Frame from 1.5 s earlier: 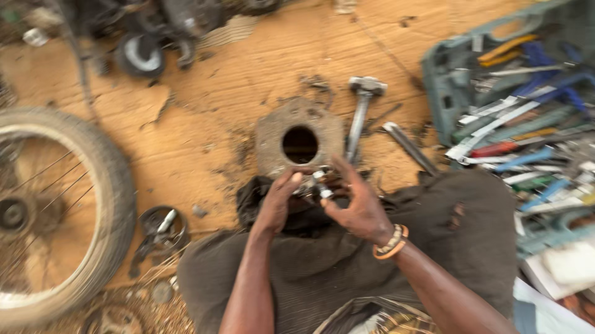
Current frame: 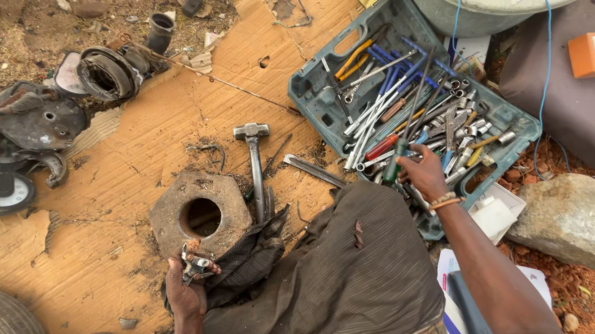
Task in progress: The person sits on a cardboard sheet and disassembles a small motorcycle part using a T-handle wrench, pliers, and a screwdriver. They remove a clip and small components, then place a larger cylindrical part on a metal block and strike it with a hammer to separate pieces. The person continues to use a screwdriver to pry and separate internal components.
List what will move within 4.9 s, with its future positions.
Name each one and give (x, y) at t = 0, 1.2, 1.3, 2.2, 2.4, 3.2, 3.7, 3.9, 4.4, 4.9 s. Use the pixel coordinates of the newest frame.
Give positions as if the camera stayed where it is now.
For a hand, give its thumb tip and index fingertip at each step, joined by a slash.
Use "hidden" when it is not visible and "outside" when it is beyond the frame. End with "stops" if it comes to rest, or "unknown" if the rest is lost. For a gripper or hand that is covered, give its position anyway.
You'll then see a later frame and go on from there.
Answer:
small silver metal motorcycle part: (195, 266) (196, 265) (196, 265) (194, 264) (194, 263) (199, 257) (206, 248) stops
long green-handled screwdriver: (402, 144) (389, 147) stops
left hand: (171, 259)/(194, 249) (169, 257)/(193, 243) (168, 258)/(192, 244) (164, 259)/(193, 244) (165, 259)/(194, 243) (172, 250)/(202, 237) (182, 242)/(209, 228) (183, 240)/(211, 228) (185, 235)/(211, 228) (177, 241)/(205, 230)
right hand: (397, 158)/(409, 144) (396, 148)/(393, 143) (374, 136)/(382, 135) (359, 127)/(378, 136) (359, 128)/(377, 130) (329, 156)/(335, 153) (327, 162)/(332, 152) (317, 166)/(323, 155) (253, 324)/(209, 299) (272, 307)/(254, 289)

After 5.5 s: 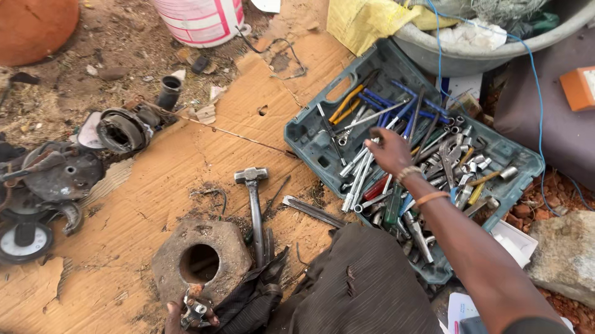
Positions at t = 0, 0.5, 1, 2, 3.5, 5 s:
small silver metal motorcycle part: (196, 311) (200, 312) (209, 292) (200, 297) (227, 295) (238, 298)
black-handled T-handle wrench: (358, 122) (360, 128) (289, 199) (270, 318) outside outside
left hand: (169, 289)/(199, 279) (171, 303)/(201, 290) (186, 289)/(209, 275) (182, 294)/(197, 282) (204, 287)/(230, 282) (214, 288)/(238, 288)
right hand: (365, 142)/(371, 130) (339, 148)/(346, 128) (383, 229)/(379, 225) (318, 285)/(317, 284) (209, 297)/(184, 244) (184, 306)/(162, 266)

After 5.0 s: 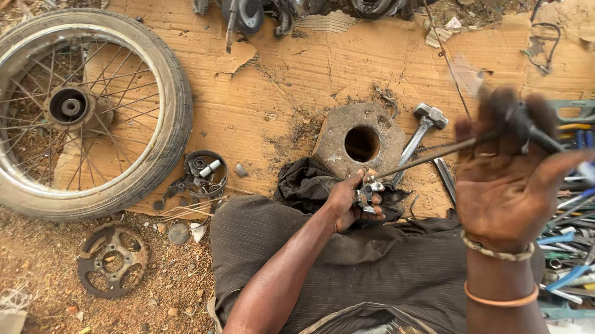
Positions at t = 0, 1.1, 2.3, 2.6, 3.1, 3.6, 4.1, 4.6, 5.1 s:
small silver metal motorcycle part: (369, 193) (371, 194) (367, 189) (370, 187) (366, 185) (369, 183) (364, 174) stops
black-handled T-handle wrench: (460, 146) (460, 166) (452, 154) (434, 184) (287, 210) (278, 186) (465, 157) (477, 171) (482, 166)
left hand: (355, 171)/(376, 186) (363, 170)/(381, 183) (359, 167)/(379, 183) (357, 166)/(376, 174) (354, 161)/(366, 172) (357, 161)/(368, 177) (352, 154)/(368, 163) stops
right hand: (535, 161)/(538, 118) (510, 157)/(479, 135) (581, 113)/(502, 108) (469, 186)/(437, 158) (336, 238)/(317, 225) (294, 195)/(283, 180) (421, 160)/(424, 153) (433, 164)/(441, 158) (440, 160)/(446, 157)

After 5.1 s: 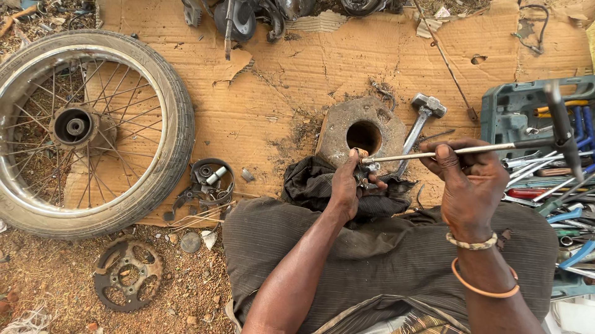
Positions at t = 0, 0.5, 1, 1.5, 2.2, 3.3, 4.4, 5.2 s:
black-handled T-handle wrench: (483, 148) (486, 150) (484, 137) (468, 137) (470, 144) (551, 146) (577, 211) (577, 211)
left hand: (352, 152)/(368, 159) (352, 150)/(368, 161) (354, 154)/(369, 162) (348, 152)/(365, 159) (355, 150)/(366, 161) (346, 149)/(365, 160) (368, 160)/(369, 163) (365, 155)/(366, 164)
right hand: (441, 147)/(447, 143) (445, 152)/(475, 129) (457, 145)/(479, 121) (455, 137)/(471, 121) (469, 147)/(489, 126) (562, 125)/(562, 122) (382, 174)/(384, 166) (385, 178)/(386, 175)

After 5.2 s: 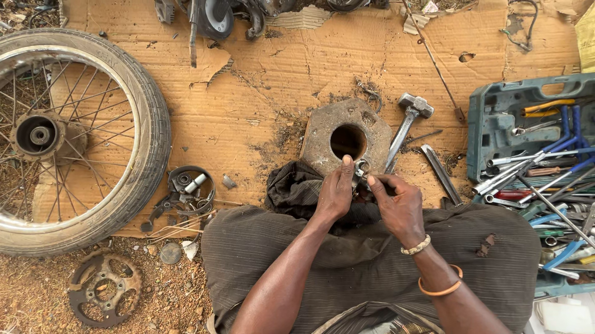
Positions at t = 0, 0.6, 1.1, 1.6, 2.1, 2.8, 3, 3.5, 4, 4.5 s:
small silver metal motorcycle part: (360, 176) (361, 176) (363, 176) (363, 177) (337, 163) (329, 152) (334, 148) (354, 171) (370, 188) (380, 197)
left hand: (349, 160)/(352, 167) (350, 162)/(357, 180) (351, 161)/(356, 178) (354, 162)/(356, 174) (322, 148)/(342, 156) (335, 160)/(315, 142) (294, 159)/(304, 142) (339, 154)/(361, 156) (351, 174)/(369, 168) (368, 192)/(368, 187)
right hand: (369, 183)/(371, 179) (368, 186)/(372, 180) (368, 186)/(372, 176) (374, 182)/(376, 175) (403, 172)/(404, 169) (272, 172)/(269, 162) (265, 172)/(265, 138) (392, 204)/(392, 190) (388, 195)/(394, 181) (404, 191)/(405, 189)

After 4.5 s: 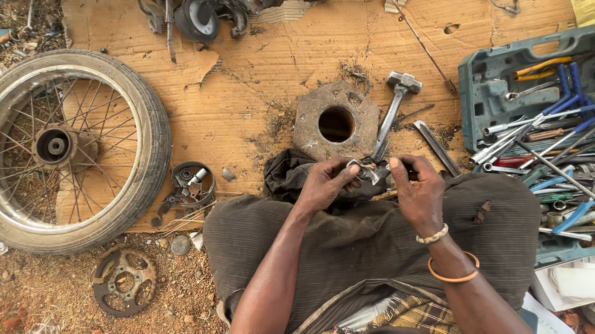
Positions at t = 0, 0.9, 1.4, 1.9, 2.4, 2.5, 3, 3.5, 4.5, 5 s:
small silver metal motorcycle part: (370, 173) (378, 186) (377, 188) (370, 187) (345, 169) (324, 165) (301, 165) (286, 165) (284, 185) (300, 174)
yellow-handled pliers: (546, 67) (546, 67) (546, 67) (546, 67) (546, 67) (546, 67) (546, 67) (546, 67) (558, 62) outside
left hand: (357, 169)/(360, 165) (364, 173)/(362, 166) (372, 185)/(373, 173) (366, 180)/(364, 169) (330, 152)/(348, 158) (306, 143)/(327, 151) (301, 154)/(307, 155) (286, 156)/(297, 157) (289, 172)/(288, 172) (305, 163)/(308, 163)
right hand: (391, 163)/(395, 162) (387, 170)/(377, 176) (381, 170)/(376, 180) (378, 169)/(368, 180) (365, 170)/(360, 155) (361, 174)/(357, 166) outside (583, 232)/(592, 235) (509, 88)/(501, 79) outside

